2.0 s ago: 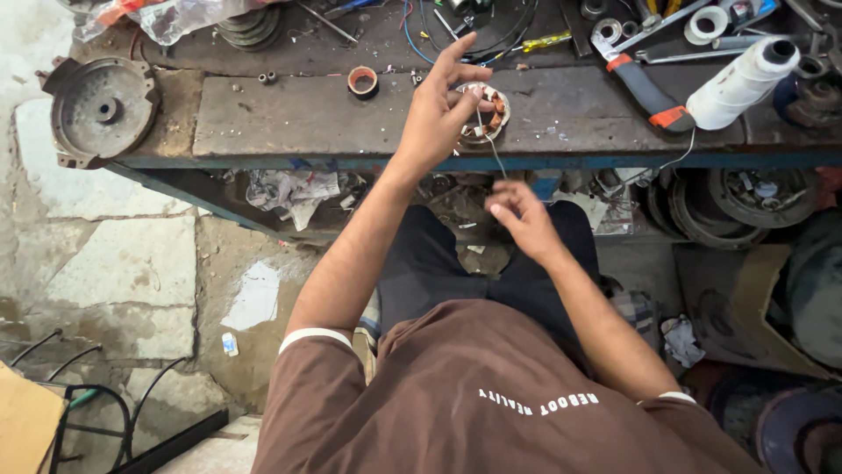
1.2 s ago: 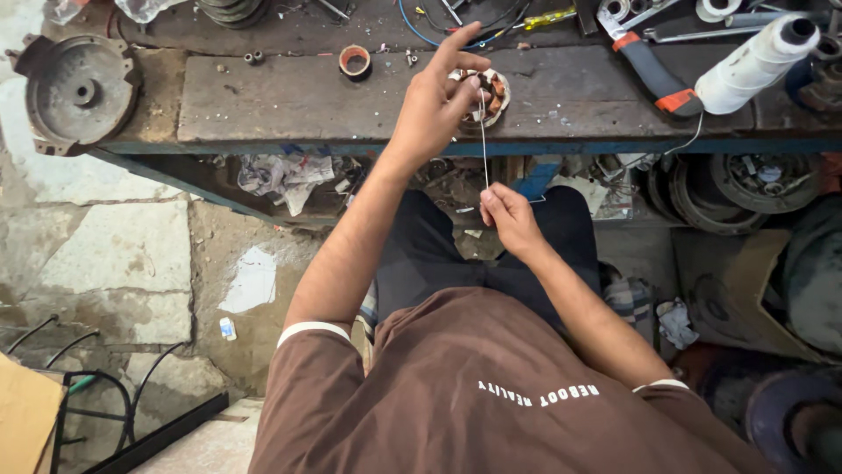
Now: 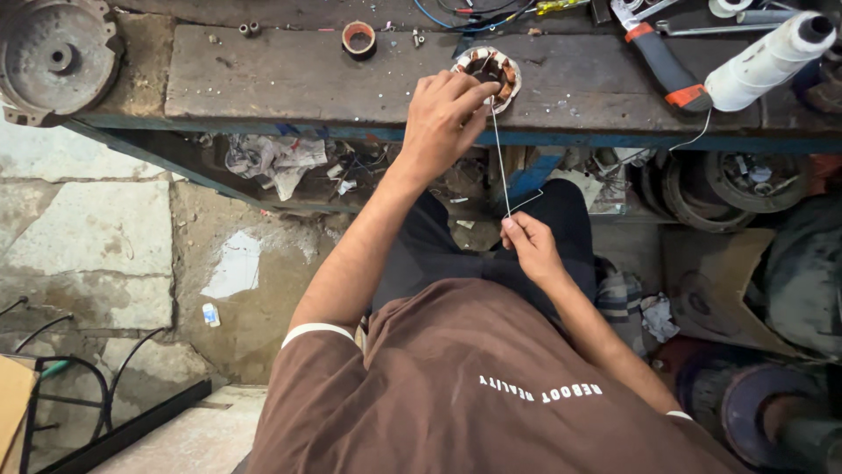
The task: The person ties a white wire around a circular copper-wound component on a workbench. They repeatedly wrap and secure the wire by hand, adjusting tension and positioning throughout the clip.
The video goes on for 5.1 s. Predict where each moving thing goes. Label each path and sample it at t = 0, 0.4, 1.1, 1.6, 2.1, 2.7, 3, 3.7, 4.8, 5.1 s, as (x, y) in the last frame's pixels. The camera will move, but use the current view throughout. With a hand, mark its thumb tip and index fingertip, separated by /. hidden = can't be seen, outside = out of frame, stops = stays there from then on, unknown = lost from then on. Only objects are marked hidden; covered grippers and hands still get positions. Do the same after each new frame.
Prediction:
white lacing wire: (503, 178) (502, 180) (509, 187) (516, 179) (530, 181) (528, 175) (546, 180) (444, 218) (474, 185) (427, 217)
left hand: (485, 109)/(493, 88) (486, 114)/(489, 96) (497, 121)/(508, 94) (497, 111)/(503, 88) (498, 103)/(498, 90) (531, 242)/(542, 217) (509, 240)/(514, 251) (434, 178)/(433, 166) (460, 205)/(467, 199) (483, 180)/(490, 175)
right hand: (507, 221)/(505, 236) (512, 231)/(513, 235) (536, 203)/(533, 229) (547, 177)/(545, 202) (577, 182)/(574, 208) (563, 201)/(549, 207) (585, 182)/(573, 176) (593, 214)/(581, 230) (535, 144)/(540, 134) (493, 172)/(491, 149)

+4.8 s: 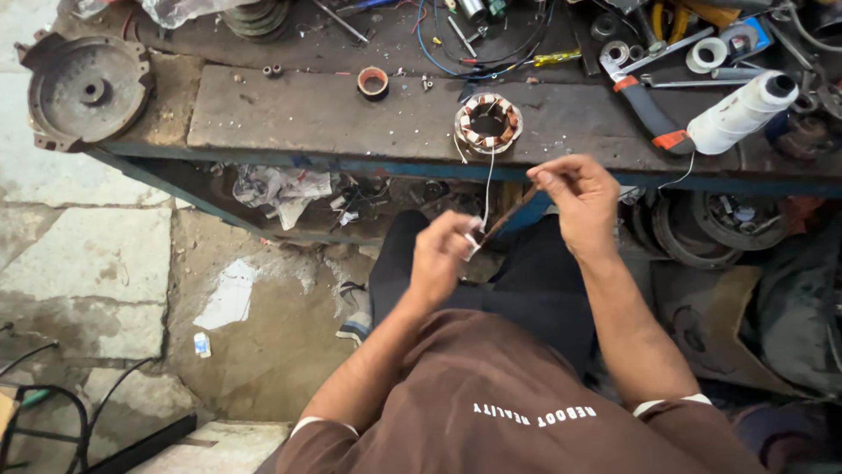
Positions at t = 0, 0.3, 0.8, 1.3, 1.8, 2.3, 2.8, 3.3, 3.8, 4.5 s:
white lacing wire: (485, 211) (440, 240) (517, 266) (491, 236) (524, 197) (512, 206) (455, 175) (457, 179) (494, 197) (498, 191)
left hand: (472, 229)/(478, 223) (493, 206)/(498, 201) (504, 199)/(499, 197) (472, 132)/(446, 109) (491, 139)/(473, 108) (493, 137)/(473, 107) (494, 136)/(478, 113) (497, 141)/(480, 119) (497, 139)/(481, 117) (496, 135)/(483, 110)
right hand: (542, 174)/(546, 165) (504, 199)/(502, 177) (511, 199)/(514, 191) (524, 118)/(521, 111) (506, 131)/(505, 123) (499, 120)/(500, 127) (494, 127)/(494, 122) (496, 130)/(497, 129) (506, 128)/(505, 130) (508, 121)/(514, 122)

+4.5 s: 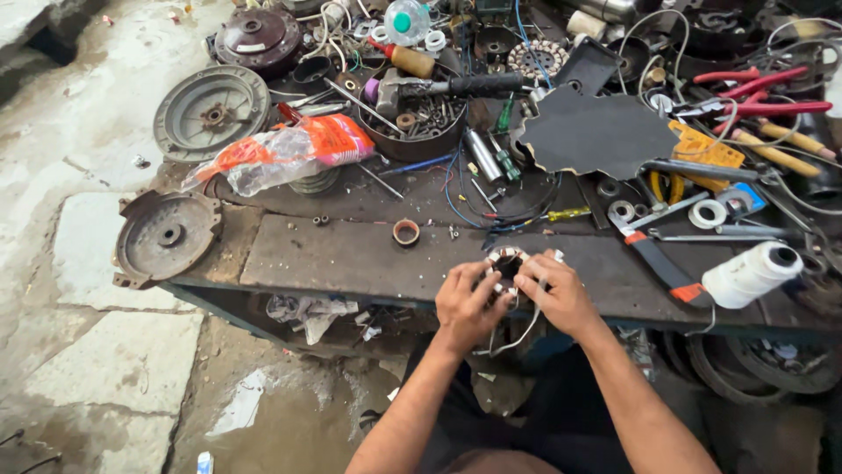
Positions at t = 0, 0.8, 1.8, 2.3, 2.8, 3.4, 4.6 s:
white lacing wire: (513, 344) (483, 382) outside (566, 421) (556, 419) (534, 394) (445, 350)
left hand: (509, 294)/(497, 273) (507, 299)/(494, 276) (540, 400)/(533, 390) (541, 392)/(540, 389) (530, 350)/(528, 347) (504, 317)/(503, 308) (495, 313)/(495, 304)
right hand: (519, 281)/(524, 281) (529, 271)/(522, 265) (546, 388)/(547, 382) (550, 371)/(552, 360) (540, 342)/(538, 337) (530, 297)/(529, 292) (500, 286)/(495, 284)

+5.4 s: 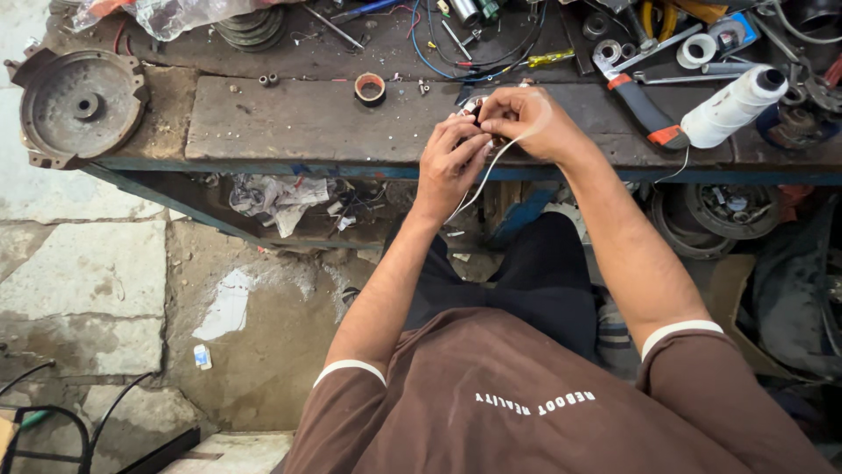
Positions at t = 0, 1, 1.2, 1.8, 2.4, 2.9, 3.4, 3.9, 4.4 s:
white lacing wire: (484, 175) (496, 196) (493, 194) (481, 182) (503, 144) (485, 151) (492, 114) (479, 146) (497, 157)
right hand: (485, 126)/(484, 124) (499, 131)/(493, 125) (499, 131)/(496, 127) (496, 131)/(500, 127) (497, 132)/(497, 126) (497, 132)/(493, 130) (498, 162)/(502, 153) (494, 176)/(504, 163) (492, 180)/(496, 170)

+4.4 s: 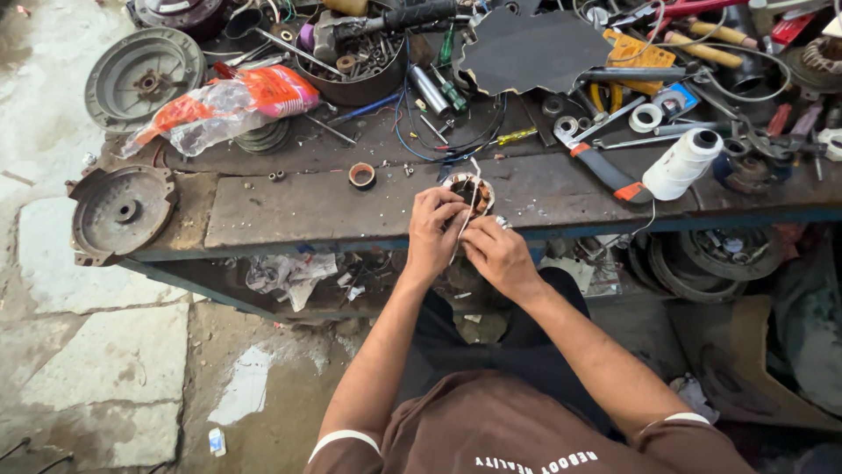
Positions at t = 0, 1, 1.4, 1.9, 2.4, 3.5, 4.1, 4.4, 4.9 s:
white lacing wire: (464, 224) (479, 253) (471, 227) (539, 258) (514, 274) (483, 234) (465, 232) (468, 242) (475, 255)
left hand: (467, 212)/(464, 206) (517, 264)/(498, 216) (478, 248)/(483, 238) (480, 203)/(491, 181) (469, 208)/(473, 193) (453, 217)/(465, 191) (458, 217)/(468, 197) (459, 216)/(465, 208) (462, 217)/(458, 212)
right hand: (463, 244)/(464, 235) (549, 265)/(550, 263) (615, 283)/(614, 284) (686, 337)/(681, 337) (597, 303)/(602, 295) (472, 262)/(476, 248) (463, 247)/(467, 254) (472, 264)/(482, 283) (481, 273)/(490, 293)

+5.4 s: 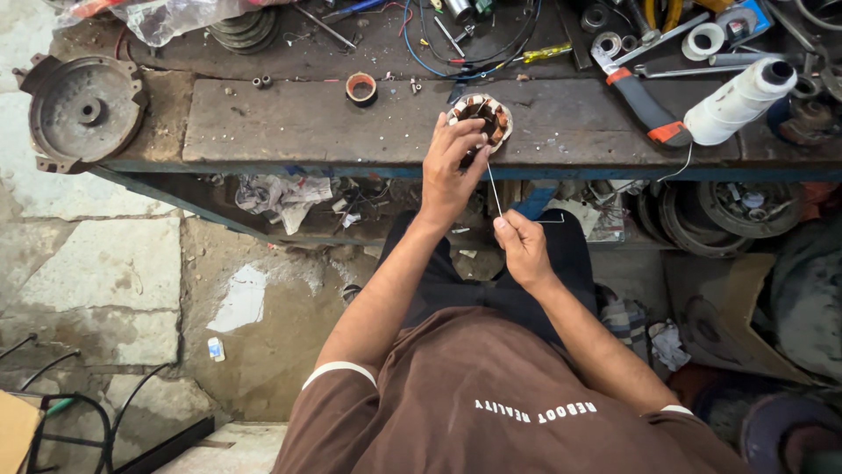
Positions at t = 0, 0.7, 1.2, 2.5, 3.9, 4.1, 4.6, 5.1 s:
white lacing wire: (496, 198) (497, 206) (513, 194) (497, 186) (514, 210) (508, 232) (487, 222) (510, 245)
left hand: (487, 149)/(482, 140) (478, 151)/(487, 132) (479, 152)/(482, 141) (486, 155)/(479, 138) (462, 455)/(483, 454) (473, 392)/(479, 386) (527, 275)/(522, 266) (477, 207)/(464, 179)
right hand: (498, 219)/(507, 240) (499, 233)/(506, 252) (523, 225)/(530, 224) (536, 182)/(537, 210) (521, 250)/(521, 250) (511, 284)/(512, 286) (553, 271)/(548, 274) (604, 251)/(596, 265)

